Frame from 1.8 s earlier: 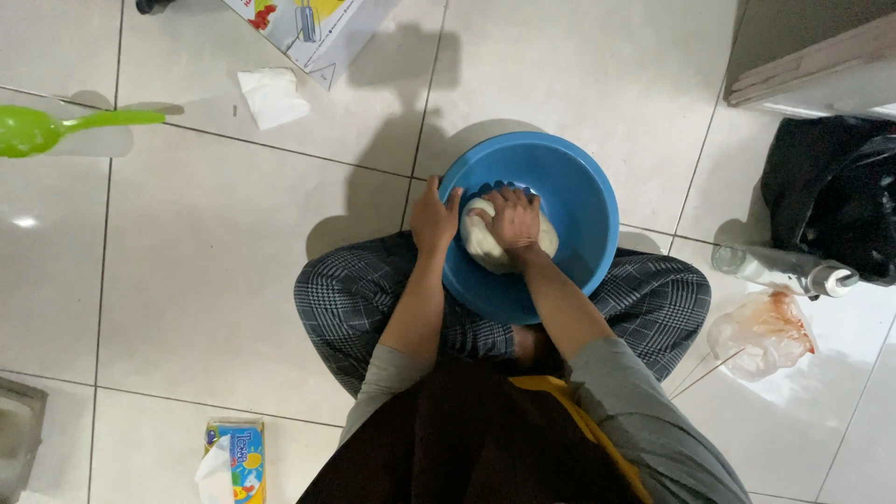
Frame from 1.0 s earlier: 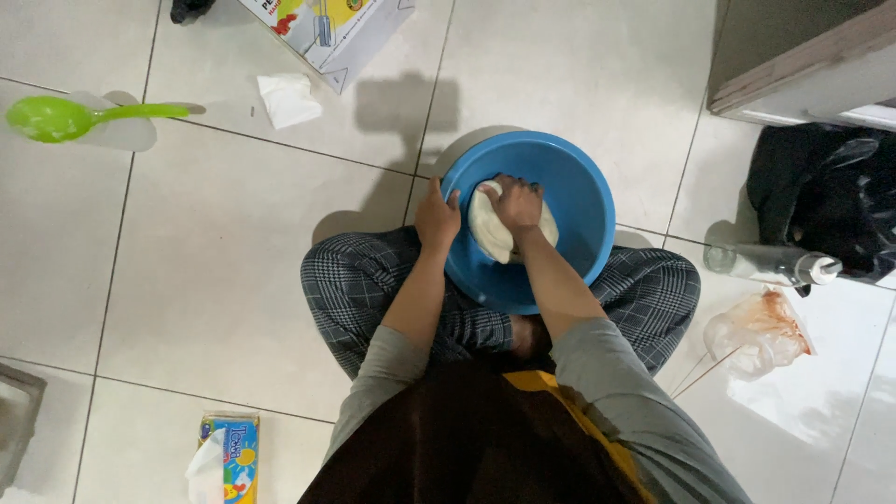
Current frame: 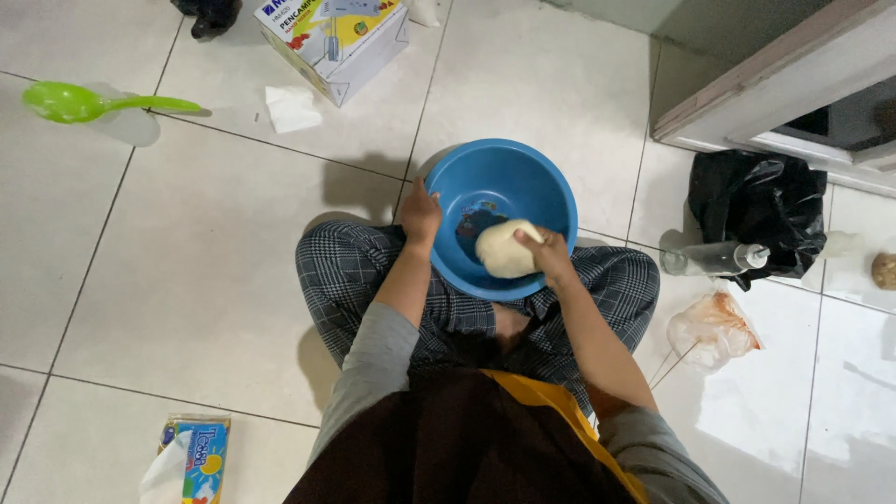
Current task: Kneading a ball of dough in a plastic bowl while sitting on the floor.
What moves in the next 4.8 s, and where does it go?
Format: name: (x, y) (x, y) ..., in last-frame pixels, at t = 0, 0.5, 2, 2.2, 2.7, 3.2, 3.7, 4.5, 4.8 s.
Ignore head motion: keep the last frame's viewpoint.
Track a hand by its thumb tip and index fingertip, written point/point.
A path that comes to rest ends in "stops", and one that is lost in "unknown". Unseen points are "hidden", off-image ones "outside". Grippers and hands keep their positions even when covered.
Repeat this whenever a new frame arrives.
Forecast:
white dough ball: (508, 248) (494, 234) (478, 263) (475, 261) (477, 243) (482, 233) (483, 231) (479, 261) (470, 258)
left hand: (435, 193)/(417, 179) (435, 196)/(418, 188) (446, 190)/(427, 182) (444, 192)/(426, 185) (443, 194)/(428, 192) (444, 188)/(433, 191) (441, 191)/(429, 190) (438, 193)/(421, 187) (439, 193)/(421, 185)
right hand: (515, 231)/(520, 233) (480, 273)/(476, 262) (459, 274)/(469, 255) (455, 269)/(469, 249) (461, 224)/(478, 217) (473, 193)/(485, 198) (474, 191)/(483, 194) (474, 284)/(485, 241) (465, 267)/(478, 234)

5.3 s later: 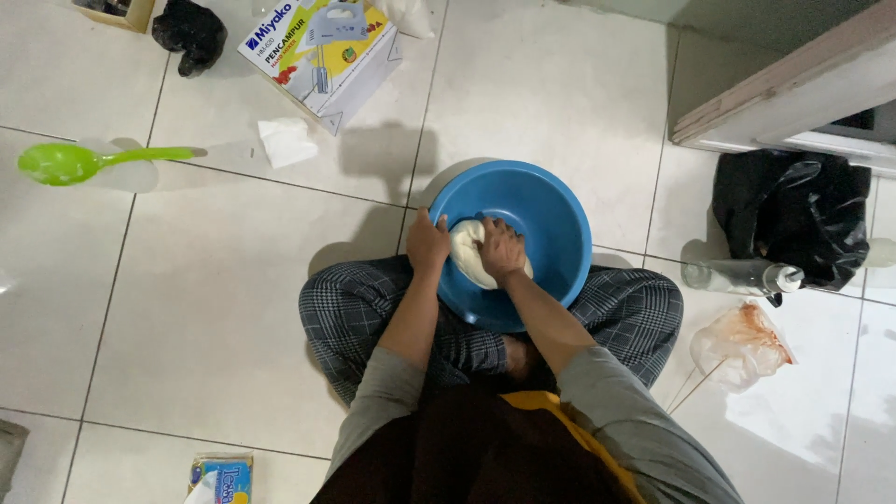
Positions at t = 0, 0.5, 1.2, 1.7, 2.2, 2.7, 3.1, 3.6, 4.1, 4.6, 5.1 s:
white dough ball: (486, 255) (485, 244) (480, 274) (486, 290) (489, 272) (489, 250) (504, 237) (510, 254) (490, 240) (484, 278) (480, 271)
right hand: (475, 241)/(486, 223) (479, 220)/(489, 208) (483, 262)/(478, 259) (450, 292)/(471, 272) (451, 251)/(464, 240) (472, 207)/(483, 210) (529, 192)/(527, 199) (539, 208)/(535, 192) (540, 204)/(515, 201) (475, 272)/(493, 274) (445, 276)/(448, 261)

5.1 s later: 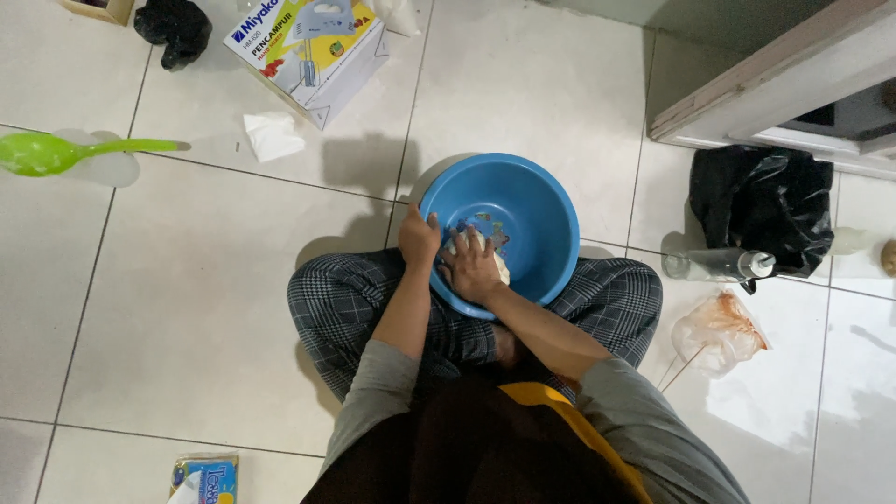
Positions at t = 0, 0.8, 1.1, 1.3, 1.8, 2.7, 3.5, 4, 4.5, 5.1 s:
white dough ball: (476, 263) (476, 240) (477, 234) (479, 234) (485, 268) (479, 264) (478, 232) (477, 243) (475, 280) (481, 277)
right hand: (442, 268)/(444, 254) (447, 217)/(452, 214) (453, 198)/(458, 205) (457, 195)/(463, 202) (473, 247)/(477, 249) (466, 277)/(478, 270) (462, 208)/(471, 203) (462, 224)/(472, 210) (460, 284)/(472, 259) (448, 270)/(459, 267)

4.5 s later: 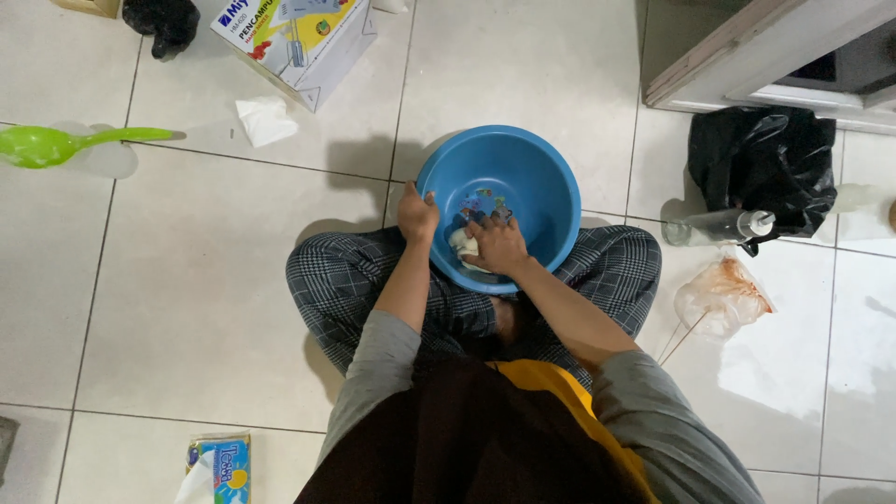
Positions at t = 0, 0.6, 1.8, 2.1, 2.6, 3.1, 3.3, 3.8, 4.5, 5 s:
white dough ball: (477, 249) (484, 247) (489, 241) (488, 254) (500, 199) (482, 225) (481, 240) (488, 246) (487, 209) (483, 225)
right hand: (463, 254)/(473, 228) (450, 241)/(461, 239) (466, 219)/(473, 215) (465, 257)/(478, 237) (481, 227)/(488, 211) (478, 166)/(484, 181) (462, 232)/(463, 225) (464, 261)/(482, 237) (466, 181)/(483, 183) (478, 218)/(481, 207)

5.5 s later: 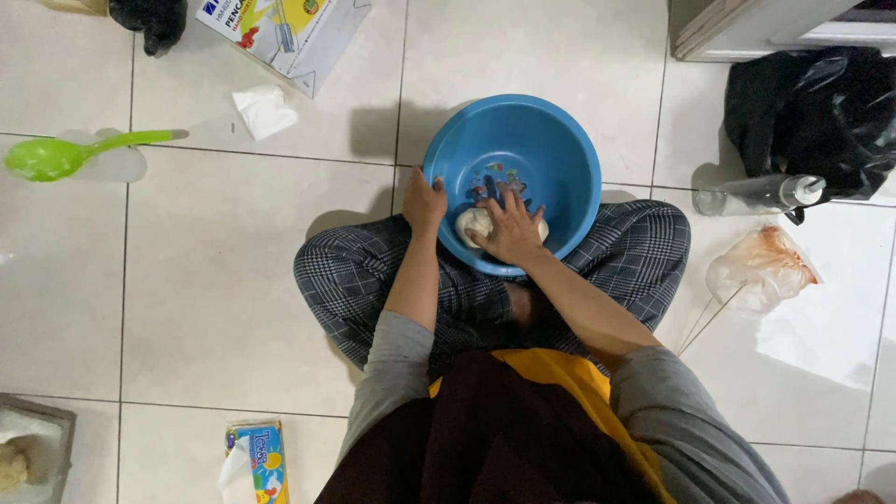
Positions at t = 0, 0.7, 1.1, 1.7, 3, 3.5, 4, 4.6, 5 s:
white dough ball: (498, 230) (498, 211) (502, 195) (510, 215) (492, 182) (493, 199) (505, 222) (500, 194) (501, 181)
left hand: (438, 178)/(418, 170) (443, 172)/(426, 168) (447, 170)/(430, 166) (448, 171)/(424, 164) (448, 170)/(426, 172) (444, 166)/(433, 172) stops
right hand: (469, 231)/(481, 205) (464, 191)/(481, 184) (472, 159)/(487, 161) (483, 189)/(486, 179) (511, 172)/(514, 172) (482, 169)/(493, 168) (472, 241)/(477, 212) (459, 185)/(482, 175) (461, 157)/(482, 161)

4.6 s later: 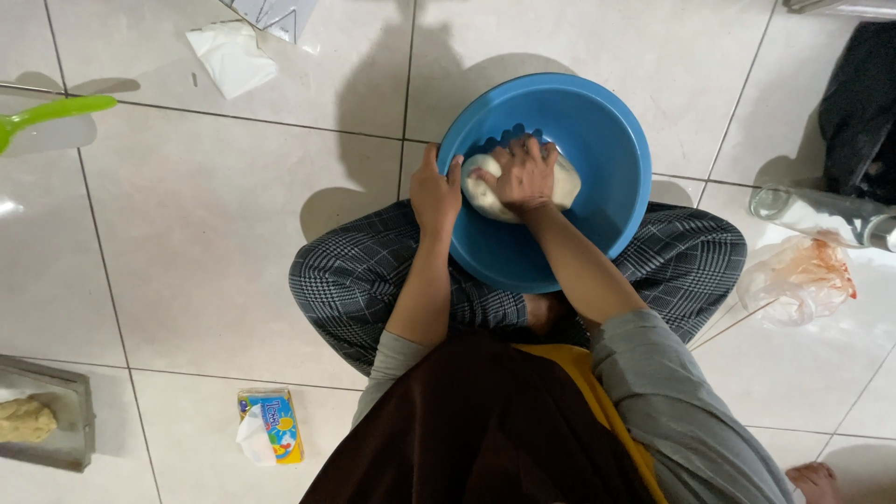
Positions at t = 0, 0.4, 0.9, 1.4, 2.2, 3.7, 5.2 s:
white dough ball: (518, 185) (520, 166) (522, 187) (535, 236) (515, 186) (521, 175) (580, 170)
left hand: (456, 156)/(443, 151) (456, 154)/(444, 158) (458, 156)/(429, 143) (453, 152)/(425, 138) (452, 154)/(429, 143) (457, 157)/(436, 139) (449, 151)/(423, 130)
right hand: (470, 173)/(498, 158) (475, 136)/(499, 135) (477, 164)/(509, 173) (517, 227)/(536, 226) (544, 186)/(545, 190) (506, 137)/(523, 131) (591, 178)/(604, 150)

